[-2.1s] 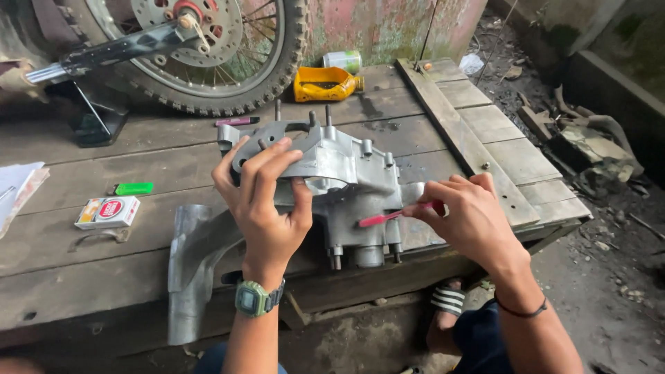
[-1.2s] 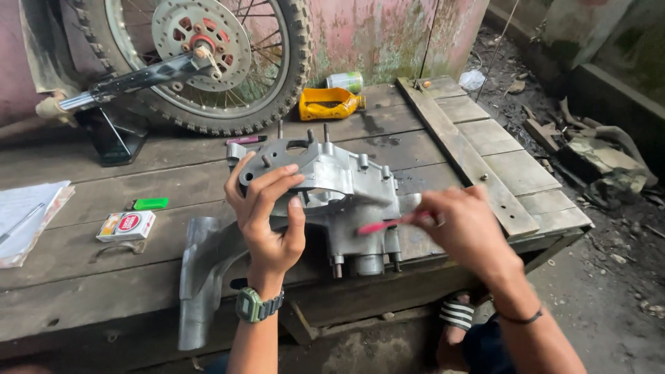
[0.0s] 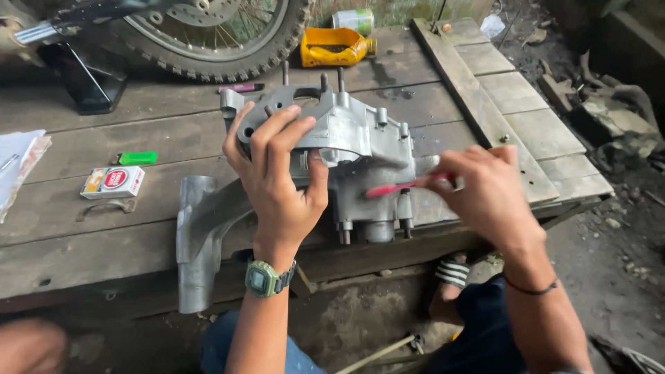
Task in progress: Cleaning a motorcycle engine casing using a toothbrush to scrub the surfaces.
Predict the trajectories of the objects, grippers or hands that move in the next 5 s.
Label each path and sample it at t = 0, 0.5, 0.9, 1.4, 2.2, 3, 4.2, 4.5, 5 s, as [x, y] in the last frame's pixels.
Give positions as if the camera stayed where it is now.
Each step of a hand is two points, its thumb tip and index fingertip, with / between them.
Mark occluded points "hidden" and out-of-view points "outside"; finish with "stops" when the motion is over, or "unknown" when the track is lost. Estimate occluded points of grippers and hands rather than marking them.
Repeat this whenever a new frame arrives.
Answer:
pink toothbrush: [406, 185] [381, 212] [401, 191] [379, 212] [401, 196] [390, 214] [403, 200] [403, 199] [401, 206]
right hand: [419, 187]/[434, 183] [388, 217]/[406, 208] [412, 195]/[428, 190] [387, 216]/[403, 206] [419, 195]/[431, 202] [434, 222]/[412, 218] [425, 215]/[423, 212] [425, 214]/[424, 210] [431, 216]/[425, 216]

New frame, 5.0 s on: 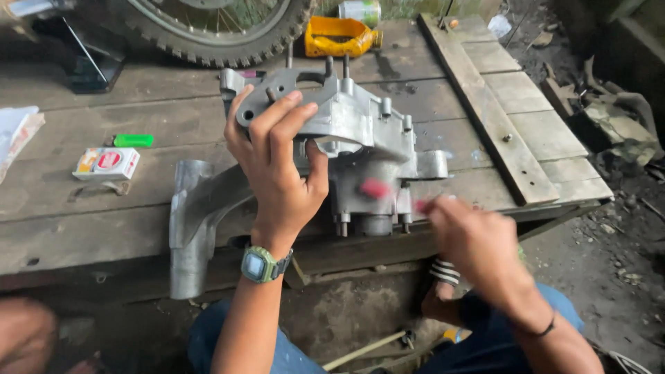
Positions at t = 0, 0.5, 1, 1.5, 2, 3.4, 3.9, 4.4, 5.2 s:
pink toothbrush: [401, 199] [382, 223] [382, 220] [405, 196] [398, 205] [385, 221] [378, 227] [398, 202] [397, 200]
right hand: [431, 211]/[424, 210] [409, 232]/[407, 234] [405, 232]/[402, 232] [426, 212]/[428, 211] [424, 216]/[424, 217] [416, 233]/[417, 233] [404, 242]/[401, 238] [427, 220]/[423, 214] [423, 215]/[426, 213]

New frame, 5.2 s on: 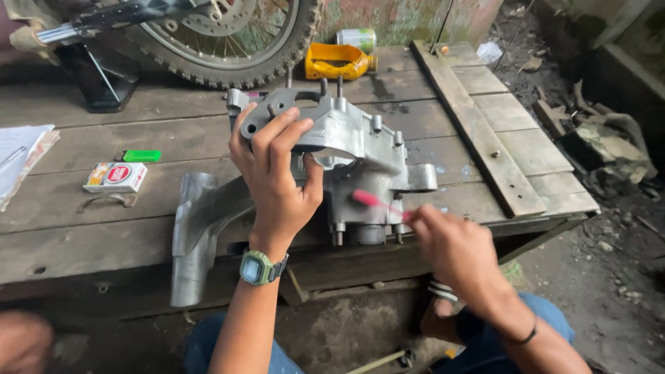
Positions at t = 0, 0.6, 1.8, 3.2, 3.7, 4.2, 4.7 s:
pink toothbrush: [390, 209] [378, 222] [373, 227] [374, 223] [372, 227] [381, 220] [388, 212]
right hand: [413, 223]/[417, 221] [410, 237]/[405, 236] [397, 241]/[392, 238] [401, 237]/[402, 236] [394, 243]/[394, 235] [411, 237]/[413, 240] [409, 224]/[412, 225]

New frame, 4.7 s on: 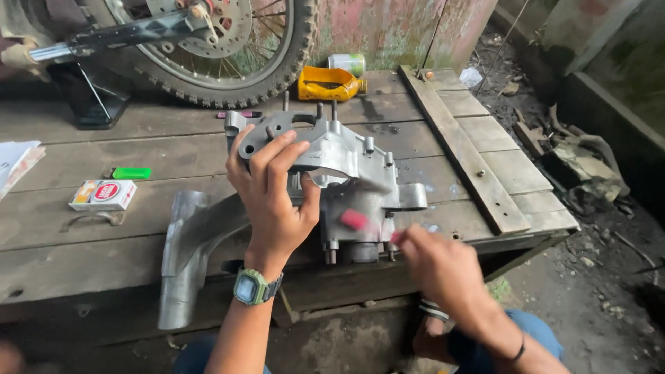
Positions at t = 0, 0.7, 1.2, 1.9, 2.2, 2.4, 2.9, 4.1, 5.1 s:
pink toothbrush: [380, 231] [381, 230] [375, 235] [362, 250] [360, 251] [372, 238] [383, 218] [359, 248] [382, 214]
right hand: [401, 242]/[404, 244] [402, 240]/[405, 241] [402, 248]/[406, 245] [384, 264]/[382, 261] [383, 266]/[383, 260] [398, 247]/[404, 254] [405, 235]/[406, 235] [381, 262]/[379, 256] [402, 231]/[404, 227]

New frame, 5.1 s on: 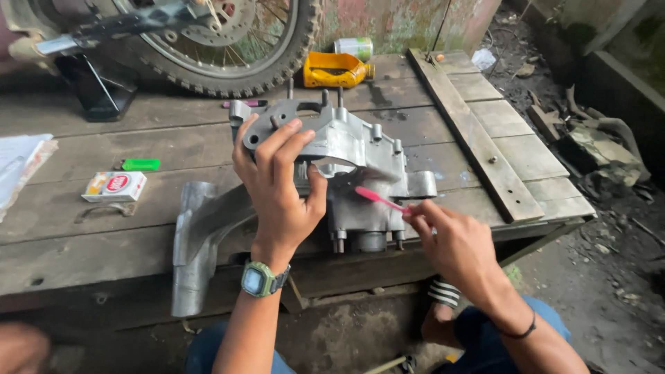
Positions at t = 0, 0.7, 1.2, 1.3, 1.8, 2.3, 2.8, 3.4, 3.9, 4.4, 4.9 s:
pink toothbrush: [390, 204] [376, 224] [377, 229] [383, 221] [377, 227] [396, 208] [392, 213] [399, 205] [380, 230] [382, 228] [401, 206]
right hand: [410, 221]/[412, 216] [398, 237]/[398, 237] [412, 241]/[402, 242] [413, 235]/[405, 231] [400, 243]/[401, 240] [418, 223]/[420, 222] [415, 227]/[421, 226] [422, 219]/[423, 219] [402, 240]/[405, 240] [406, 238]/[411, 240] [419, 220]/[424, 219]

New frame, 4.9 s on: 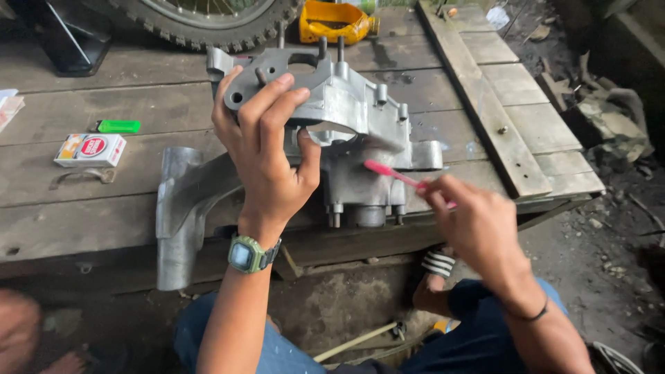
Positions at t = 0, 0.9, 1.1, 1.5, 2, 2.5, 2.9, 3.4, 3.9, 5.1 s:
pink toothbrush: [403, 179] [392, 185] [394, 181] [393, 186] [405, 170] [402, 171] [369, 170] [372, 160] [396, 155] [380, 165]
silver metal engine casing: [324, 150] [323, 149] [325, 148] [326, 147] [325, 148] [318, 151] stops
right hand: [422, 194]/[428, 194] [415, 200]/[417, 200] [414, 197]/[418, 197] [420, 201]/[415, 200] [423, 188]/[429, 188] [423, 188]/[431, 191] [378, 173]/[390, 173] [400, 154]/[394, 159] [417, 154]/[421, 154] [400, 166]/[404, 165]

